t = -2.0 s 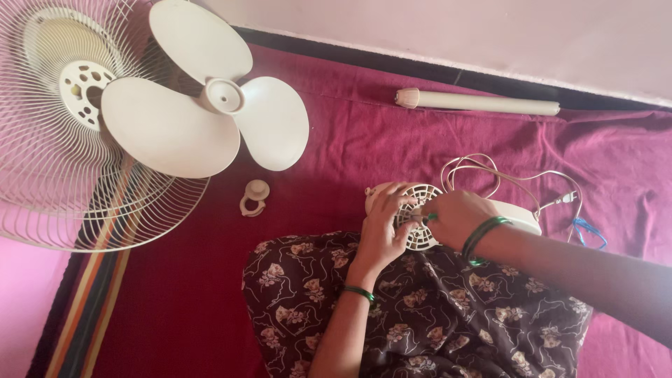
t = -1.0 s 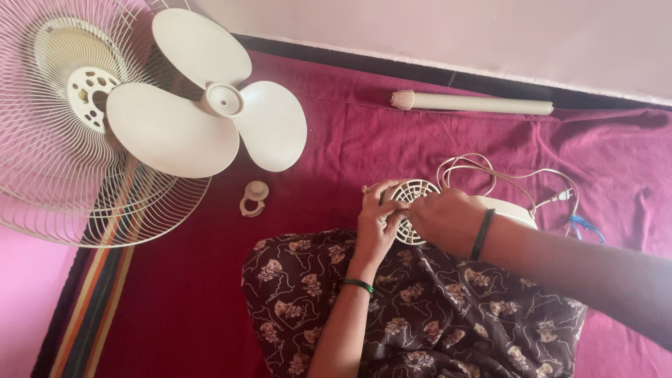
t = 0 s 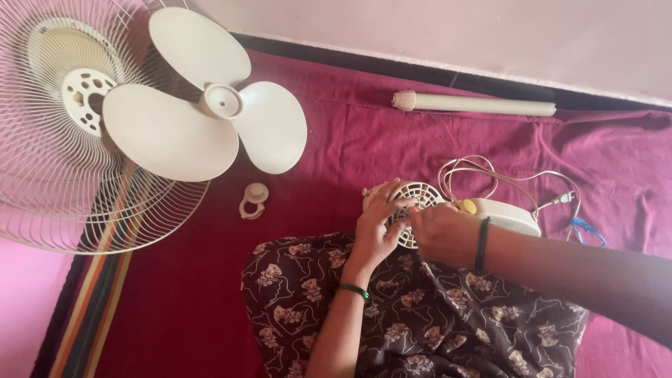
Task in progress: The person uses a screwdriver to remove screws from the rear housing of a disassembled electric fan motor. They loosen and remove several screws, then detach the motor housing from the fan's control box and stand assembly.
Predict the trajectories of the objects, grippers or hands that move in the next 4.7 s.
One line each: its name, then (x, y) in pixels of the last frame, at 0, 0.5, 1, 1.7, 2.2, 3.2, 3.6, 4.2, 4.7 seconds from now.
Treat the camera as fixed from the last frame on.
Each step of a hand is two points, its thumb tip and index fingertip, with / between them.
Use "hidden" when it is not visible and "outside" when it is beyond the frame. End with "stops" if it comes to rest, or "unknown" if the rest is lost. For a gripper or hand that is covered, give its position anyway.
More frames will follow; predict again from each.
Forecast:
right hand: (431, 228)/(419, 207) (425, 220)/(419, 206) (435, 237)/(415, 210) (423, 216)/(420, 208) (443, 229)/(431, 217) (424, 218)/(421, 215) (430, 219)/(416, 213) (432, 227)/(419, 203) (425, 224)/(427, 216)

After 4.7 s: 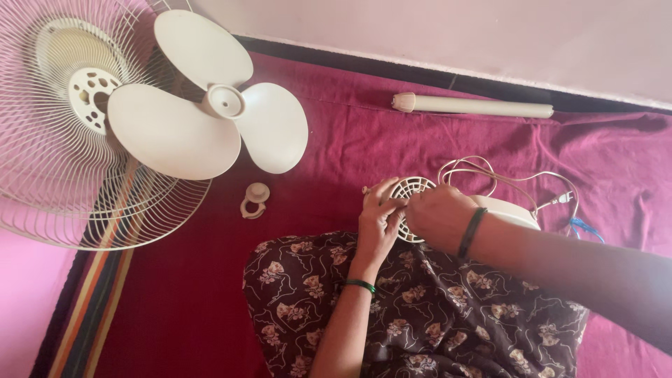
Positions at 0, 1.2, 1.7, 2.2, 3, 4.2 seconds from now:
left hand: (408, 207)/(411, 203) (413, 214)/(413, 200) (412, 209)/(416, 204) (418, 223)/(412, 187) (407, 209)/(415, 204) (411, 208)/(414, 205)
right hand: (424, 220)/(426, 213) (430, 222)/(438, 208) (427, 216)/(424, 207) (435, 225)/(422, 215) (422, 214)/(418, 199) (424, 215)/(423, 204)

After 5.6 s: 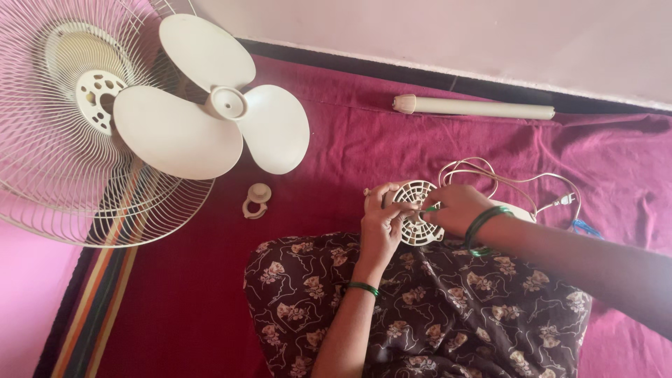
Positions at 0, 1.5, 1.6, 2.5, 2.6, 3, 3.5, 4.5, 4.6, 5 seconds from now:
green-handled screwdriver: (429, 210) hidden hidden hidden hidden hidden (459, 226) (425, 285) (422, 291) (411, 299)
cream fan motor with attached control box: (417, 213) (414, 213) (415, 212) (410, 213) (410, 213) (410, 214) (416, 212) (402, 207) (400, 206) (402, 201)
left hand: (408, 209)/(416, 207) (410, 215)/(407, 192) (409, 216)/(407, 192) (406, 209)/(405, 205) (408, 212)/(406, 203) (407, 214)/(406, 207) (413, 223)/(409, 198) (393, 218)/(390, 191) (392, 216)/(389, 189) (396, 211)/(389, 185)
right hand: (419, 215)/(421, 208) (442, 231)/(420, 210) (428, 223)/(422, 207) (435, 230)/(412, 216) (436, 234)/(417, 215) (425, 226)/(416, 213) (463, 242)/(454, 215) (434, 290)/(416, 282) (428, 294)/(410, 286) (417, 304)/(405, 294)

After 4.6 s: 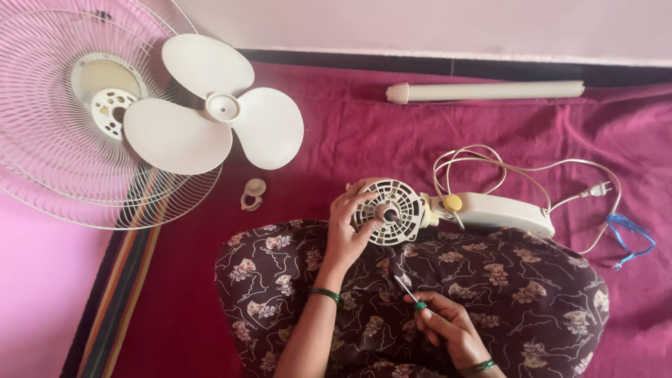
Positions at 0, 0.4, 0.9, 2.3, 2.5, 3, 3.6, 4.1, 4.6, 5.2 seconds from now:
green-handled screwdriver: (419, 305) (408, 313) (402, 316) (427, 242) (423, 245) (411, 241) hidden hidden hidden hidden
left hand: (382, 224)/(375, 195) (386, 218)/(376, 191) (377, 216)/(377, 189) (400, 234)/(374, 182) (399, 234)/(374, 182) (399, 238)/(376, 186) (398, 243)/(375, 188) (395, 238)/(371, 189) (389, 235)/(374, 217) (388, 230)/(357, 199)
right hand: (424, 309)/(408, 298) (412, 319)/(404, 307) (403, 326)/(391, 314) (424, 245)/(429, 239) (419, 249)/(422, 238) (409, 245)/(409, 235) (401, 250)/(403, 241) (405, 252)/(403, 245) (401, 253)/(397, 244) (403, 230)/(391, 210)

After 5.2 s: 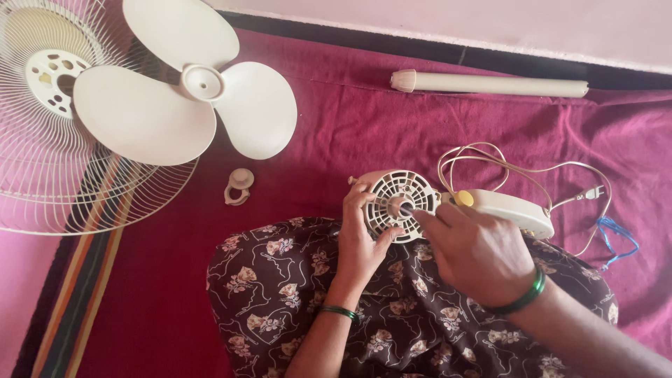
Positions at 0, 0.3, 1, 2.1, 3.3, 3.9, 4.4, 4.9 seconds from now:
green-handled screwdriver: hidden hidden hidden (485, 190) (434, 183) stops
left hand: (405, 228)/(374, 195) (404, 228)/(373, 193) (404, 229)/(373, 195) (407, 244)/(368, 173) (407, 252)/(381, 183) (408, 250)/(380, 188) (406, 255)/(383, 186) (407, 251)/(385, 195)
right hand: (435, 236)/(421, 213) (429, 221)/(406, 207) (419, 225)/(396, 208) (483, 210)/(475, 191) (442, 206)/(429, 187) (442, 205)/(428, 187) stops

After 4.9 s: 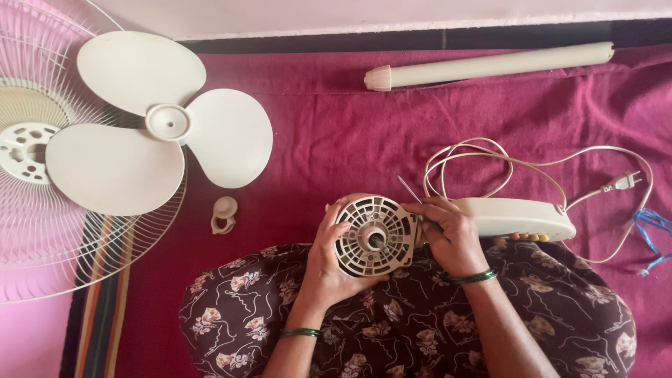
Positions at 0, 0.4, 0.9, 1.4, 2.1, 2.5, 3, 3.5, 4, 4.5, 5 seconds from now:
green-handled screwdriver: (416, 197) (415, 198) (472, 215) (446, 244) (444, 239) (448, 217) (436, 232) (470, 231) (463, 242) (450, 245) (448, 246)
cream fan motor with attached control box: (374, 235) (373, 236) (371, 235) (366, 238) (371, 237) (370, 228) (371, 227) (376, 197) (381, 195) (382, 208) (389, 219)
left hand: (390, 276)/(346, 223) (389, 275)/(345, 224) (383, 272)/(346, 227) (381, 274)/(347, 232) (385, 275)/(352, 230) (384, 267)/(345, 217) (385, 267)/(345, 214) (387, 243)/(338, 175) (392, 241)/(354, 180) (392, 255)/(346, 184) (397, 261)/(360, 198)
right hand: (427, 222)/(407, 205) (427, 226)/(408, 205) (472, 230)/(474, 210) (450, 249)/(447, 234) (435, 241)/(443, 230) (441, 218)/(447, 208) (425, 230)/(434, 217) (483, 224)/(486, 218) (476, 231)/(474, 229) (454, 237)/(455, 234) (466, 235)/(465, 232)

